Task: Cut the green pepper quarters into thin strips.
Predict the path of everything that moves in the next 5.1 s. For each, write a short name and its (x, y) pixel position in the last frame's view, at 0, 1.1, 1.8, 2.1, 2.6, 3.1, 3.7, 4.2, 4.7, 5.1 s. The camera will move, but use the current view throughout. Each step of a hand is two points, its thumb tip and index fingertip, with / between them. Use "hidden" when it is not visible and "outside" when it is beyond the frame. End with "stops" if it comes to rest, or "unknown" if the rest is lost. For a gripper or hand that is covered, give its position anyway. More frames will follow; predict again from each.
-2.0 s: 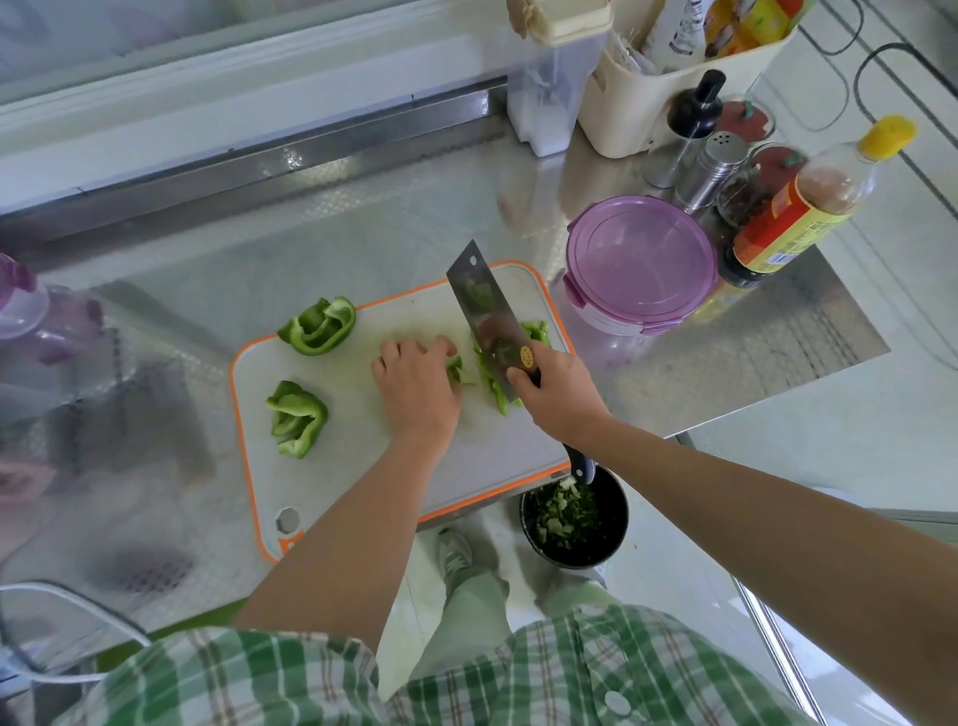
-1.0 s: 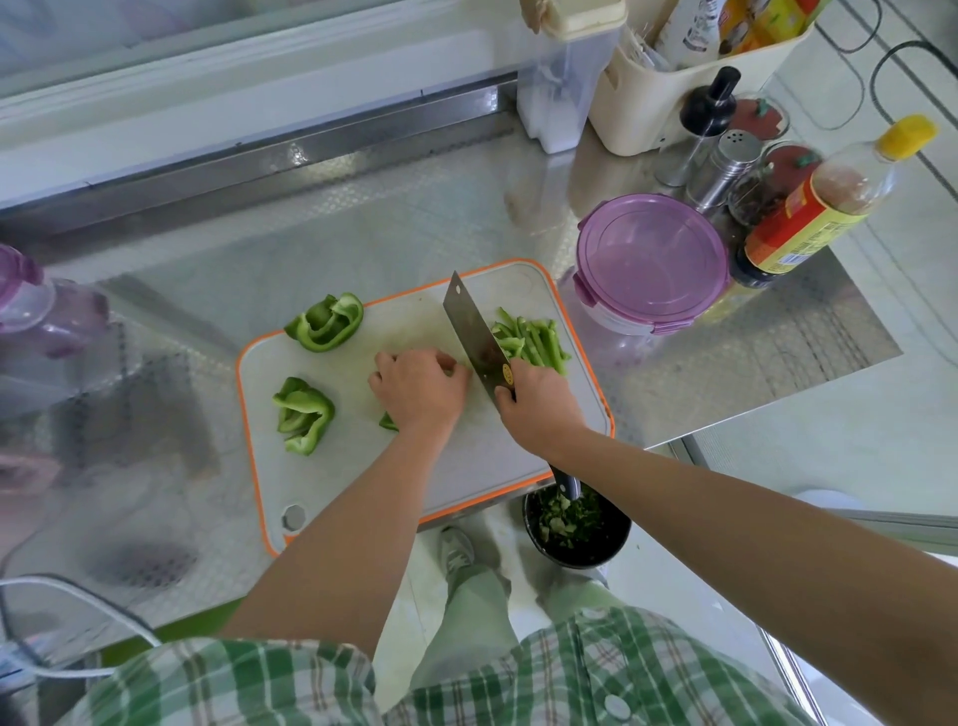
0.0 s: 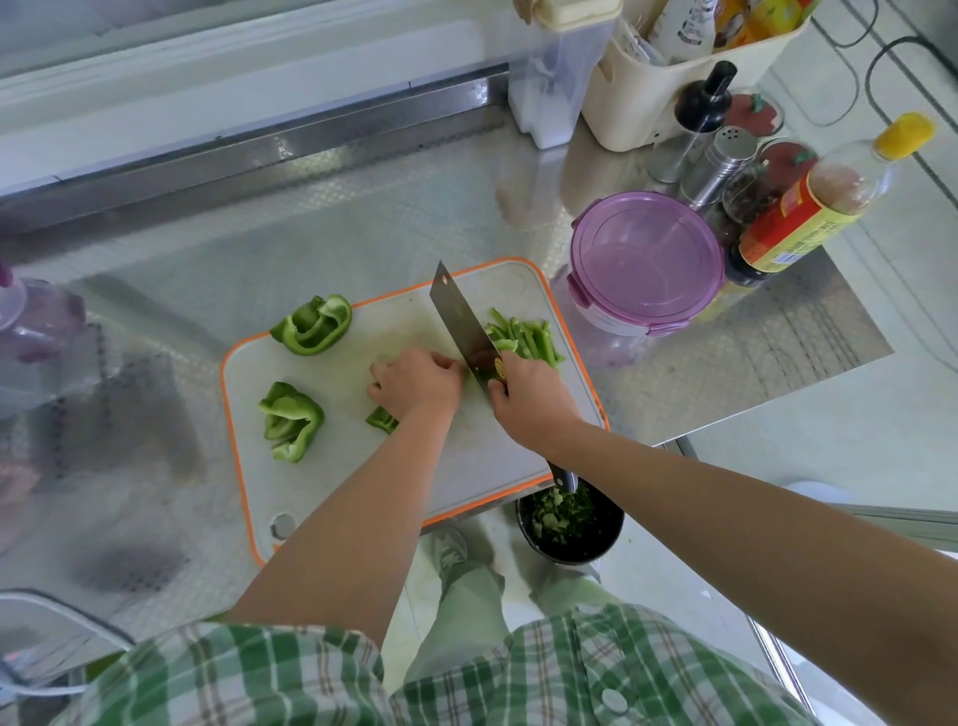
kitchen cleaver with black handle: (485, 358) (469, 356) (480, 340) (455, 360) (464, 367) (484, 374) (461, 388) (451, 397) (456, 381) (451, 389)
left hand: (459, 355)/(448, 360) (448, 363)/(441, 364) (447, 360)/(440, 364) (427, 396)/(407, 374) (406, 390)/(386, 385) (408, 413)/(391, 409) (408, 411)/(398, 410) (411, 413)/(407, 413) stops
right hand: (495, 376)/(505, 382) (482, 375)/(492, 380) (487, 357)/(494, 362) (463, 377)/(475, 382) (476, 380)/(487, 385) (492, 389)/(500, 394) (471, 405)/(481, 407) (474, 408)/(477, 410) (471, 397)/(478, 398) (464, 400)/(471, 398)

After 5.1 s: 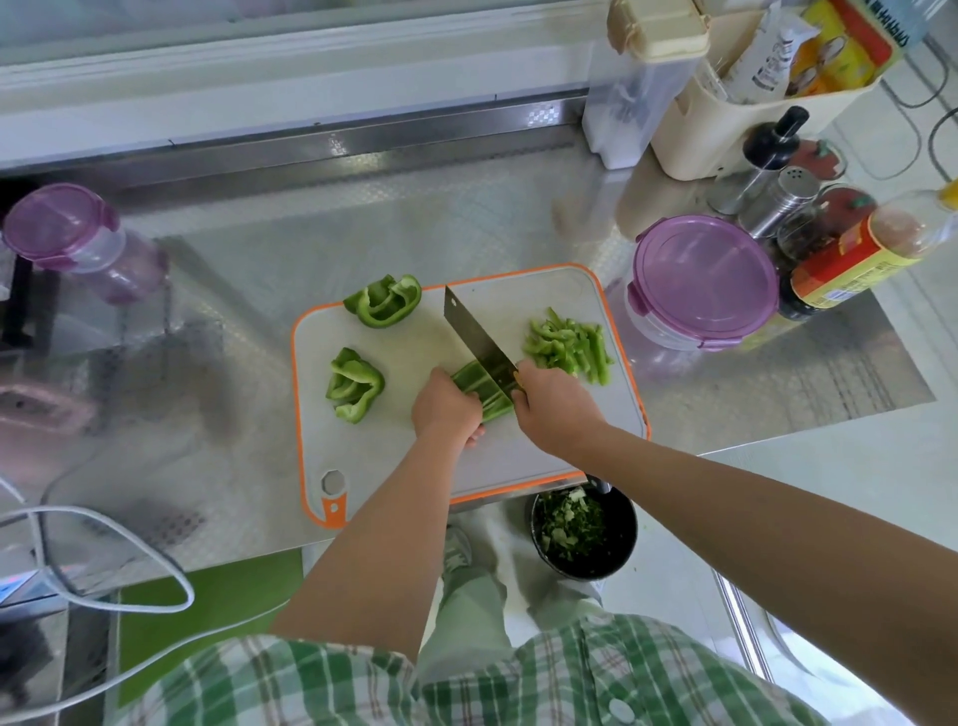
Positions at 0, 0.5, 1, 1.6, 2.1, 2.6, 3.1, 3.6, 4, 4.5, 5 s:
kitchen cleaver with black handle: (507, 374) (503, 371) (506, 378) (507, 370) (492, 377) (502, 379) (499, 381) (490, 379) (520, 356) (509, 383) (506, 363)
left hand: (462, 394)/(459, 389) (462, 391)/(459, 389) (463, 390)/(459, 388) (464, 391)/(458, 390) (463, 391)/(458, 391) (465, 391)/(457, 393) (467, 390)/(455, 391) (470, 392)/(455, 393) (482, 395)/(459, 390) (475, 395)/(448, 385) (470, 395)/(453, 388)
right hand: (519, 385)/(525, 385) (517, 384)/(522, 386) (520, 389)/(524, 391) (517, 384)/(526, 390) (511, 392)/(511, 391) (513, 393)/(522, 395) (512, 398)/(521, 404) (508, 396)/(509, 397) (530, 372)/(542, 378) (525, 393)/(528, 399) (515, 379)/(524, 384)

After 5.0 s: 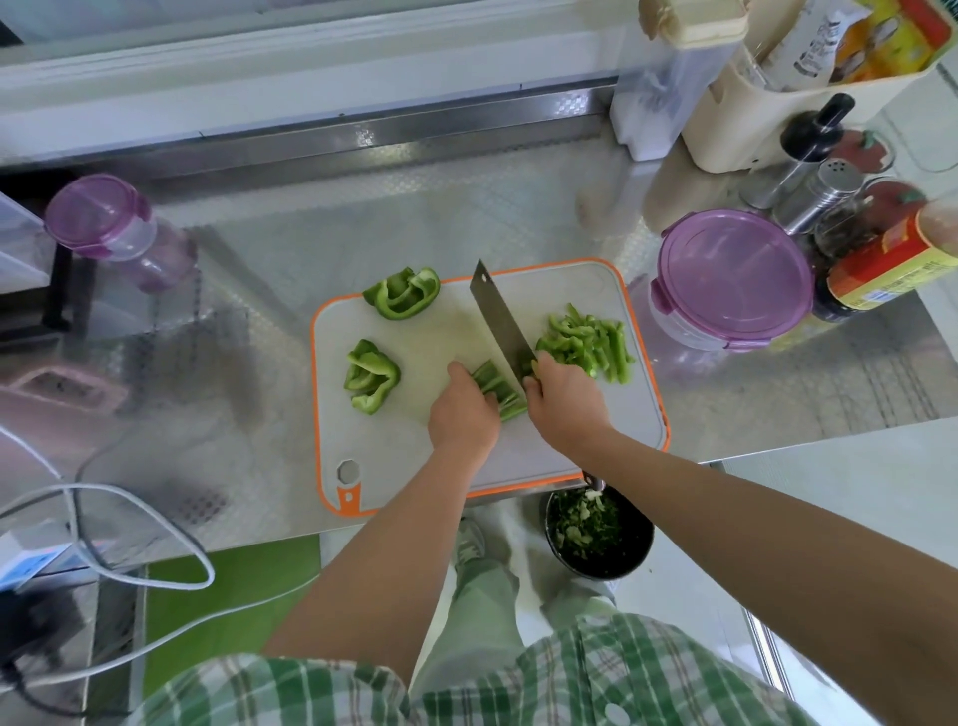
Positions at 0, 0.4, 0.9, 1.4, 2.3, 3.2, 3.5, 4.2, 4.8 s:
kitchen cleaver with black handle: (522, 359) (516, 377) (523, 363) (513, 381) (514, 379) (516, 380) (507, 385) (519, 380) (521, 367)
right hand: (532, 375)/(541, 381) (531, 388)/(538, 395) (531, 378)/(541, 386) (533, 396)/(531, 400) (524, 389)/(533, 400) (539, 396)/(527, 370) (540, 404)/(519, 373) (536, 398)/(531, 378) (534, 384)/(539, 370)

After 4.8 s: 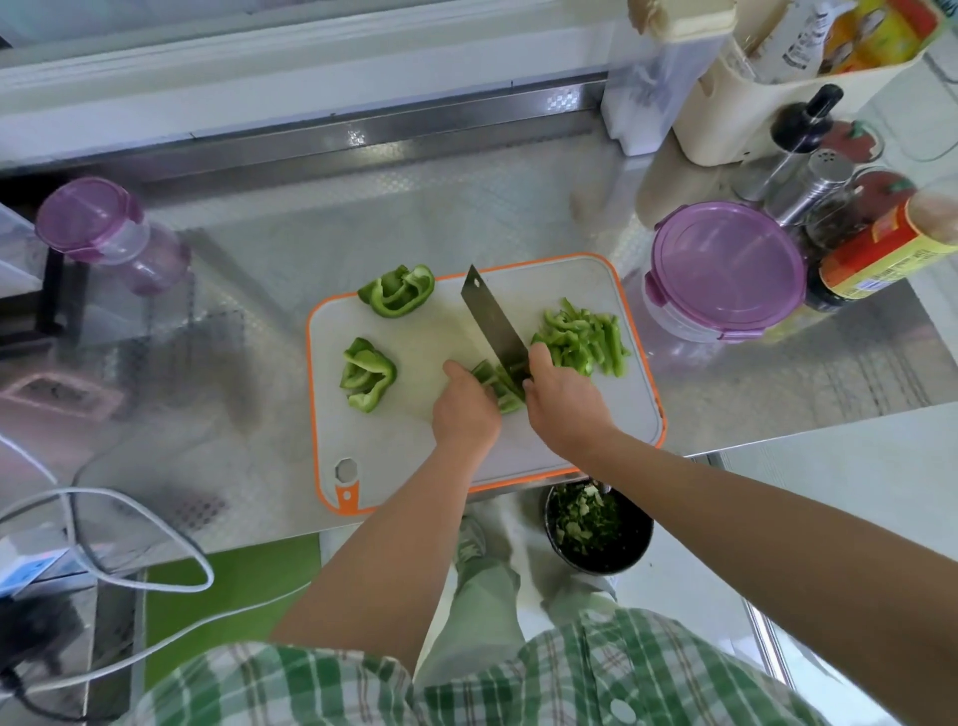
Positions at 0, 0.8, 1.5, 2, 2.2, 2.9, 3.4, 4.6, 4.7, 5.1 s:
kitchen cleaver with black handle: (516, 362) (504, 377) (507, 373) (511, 359) (506, 373) (506, 362) (503, 370) (505, 363) (505, 371) (493, 373)
right hand: (530, 379)/(534, 365) (534, 393)/(521, 375) (526, 389)/(522, 380) (522, 375)/(527, 363) (527, 388)/(521, 374) (519, 379)/(525, 371) (525, 384)/(519, 361) (518, 379)/(524, 367) (519, 387)/(520, 374) (519, 393)/(509, 373)

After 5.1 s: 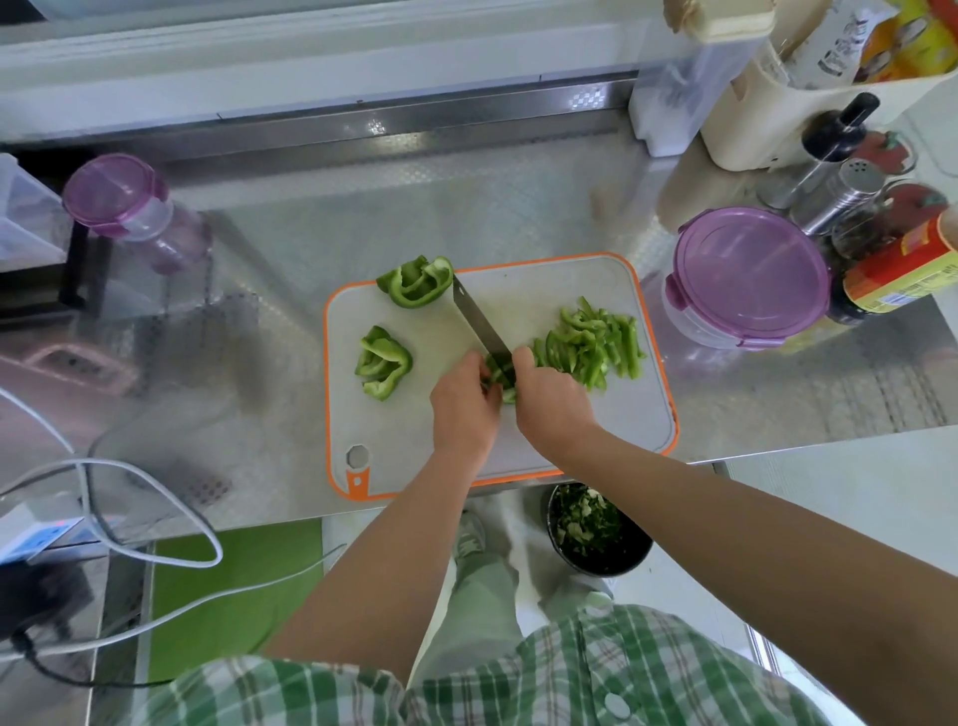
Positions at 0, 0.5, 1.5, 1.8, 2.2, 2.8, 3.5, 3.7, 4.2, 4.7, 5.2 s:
kitchen cleaver with black handle: (509, 368) (514, 370) (513, 362) (513, 369) (509, 357) (511, 367) (512, 364) (512, 366) (521, 351) (510, 369) (514, 357)
right hand: (534, 390)/(524, 369) (529, 387)/(528, 377) (526, 379)/(529, 368) (532, 386)/(530, 379) (524, 374)/(525, 358) (527, 384)/(527, 376) (527, 381)/(528, 374) (528, 385)/(529, 378) (530, 368)/(536, 362) (530, 385)/(526, 377) (521, 371)/(531, 365)

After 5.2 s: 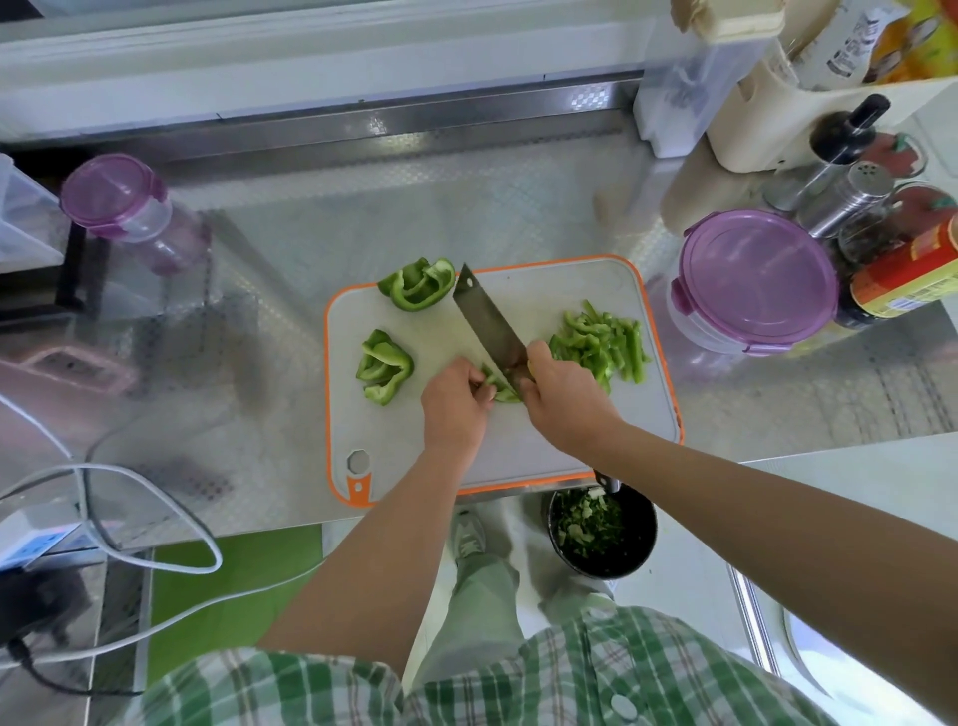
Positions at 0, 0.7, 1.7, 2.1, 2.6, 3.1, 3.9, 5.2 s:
left hand: (484, 386)/(480, 387) (483, 385)/(485, 385) (478, 389)/(484, 390) (487, 393)/(495, 386) (497, 392)/(497, 392) stops
right hand: (524, 376)/(534, 370) (525, 380)/(526, 362) (525, 379)/(533, 372) (525, 386)/(532, 378) (533, 381)/(541, 374) (537, 399)/(534, 390) (536, 400)/(536, 392) (527, 396)/(534, 391)

